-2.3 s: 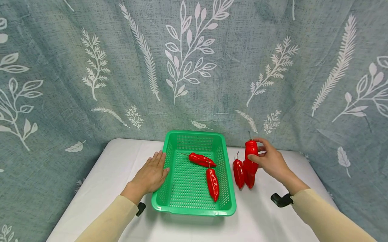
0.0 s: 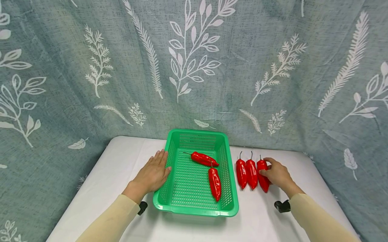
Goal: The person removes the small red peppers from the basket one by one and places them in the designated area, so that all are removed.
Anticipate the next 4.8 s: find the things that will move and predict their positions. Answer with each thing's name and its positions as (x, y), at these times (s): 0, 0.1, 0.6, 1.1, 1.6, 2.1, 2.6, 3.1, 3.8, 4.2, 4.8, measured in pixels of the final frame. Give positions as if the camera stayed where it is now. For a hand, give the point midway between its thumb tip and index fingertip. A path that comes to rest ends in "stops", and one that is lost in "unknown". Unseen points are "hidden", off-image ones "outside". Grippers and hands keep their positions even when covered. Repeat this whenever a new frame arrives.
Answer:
red pepper: (215, 184) (215, 184) (215, 184) (215, 184) (215, 184) (215, 184) (215, 184) (215, 184) (215, 184) (209, 192) (208, 194)
right hand: (265, 164) (264, 165) (265, 165) (266, 166) (265, 163) (251, 155) (230, 150) (207, 156) (204, 166) (200, 173) (204, 183)

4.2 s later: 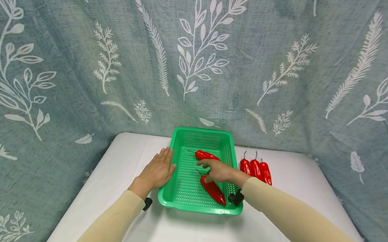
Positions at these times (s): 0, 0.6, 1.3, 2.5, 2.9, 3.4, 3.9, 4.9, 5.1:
red pepper: (213, 190) (212, 192) (202, 182) (208, 165) (214, 162) (223, 160) (234, 159) (265, 161) (272, 163)
right hand: (205, 171) (208, 182) (202, 172) (208, 153) (216, 150) (224, 148) (237, 147) (267, 150) (273, 153)

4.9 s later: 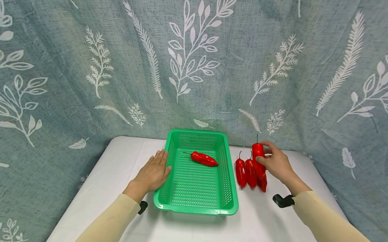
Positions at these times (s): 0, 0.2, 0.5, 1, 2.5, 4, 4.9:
red pepper: (259, 160) (265, 162) (272, 167) (273, 173) (270, 176) (267, 173) (267, 173)
right hand: (260, 149) (266, 152) (273, 156) (277, 163) (275, 166) (212, 146) (200, 151)

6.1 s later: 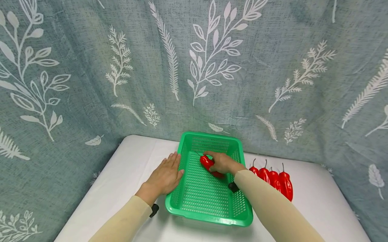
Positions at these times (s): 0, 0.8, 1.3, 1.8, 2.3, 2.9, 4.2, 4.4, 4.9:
red pepper: (210, 167) (206, 166) (206, 165) (209, 163) (211, 161) (219, 161) (248, 162) (253, 163) (264, 164)
right hand: (211, 161) (206, 159) (206, 158) (208, 155) (211, 152) (219, 151) (248, 151) (253, 152) (263, 154)

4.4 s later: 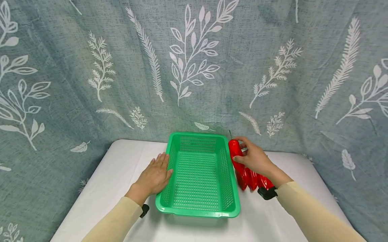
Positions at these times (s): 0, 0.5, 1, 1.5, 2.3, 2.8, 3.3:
red pepper: (237, 157) (247, 157) (258, 160) (270, 165) (285, 174) (285, 179) hidden
right hand: (237, 147) (246, 148) (257, 151) (270, 156) (286, 165) (287, 168) unknown

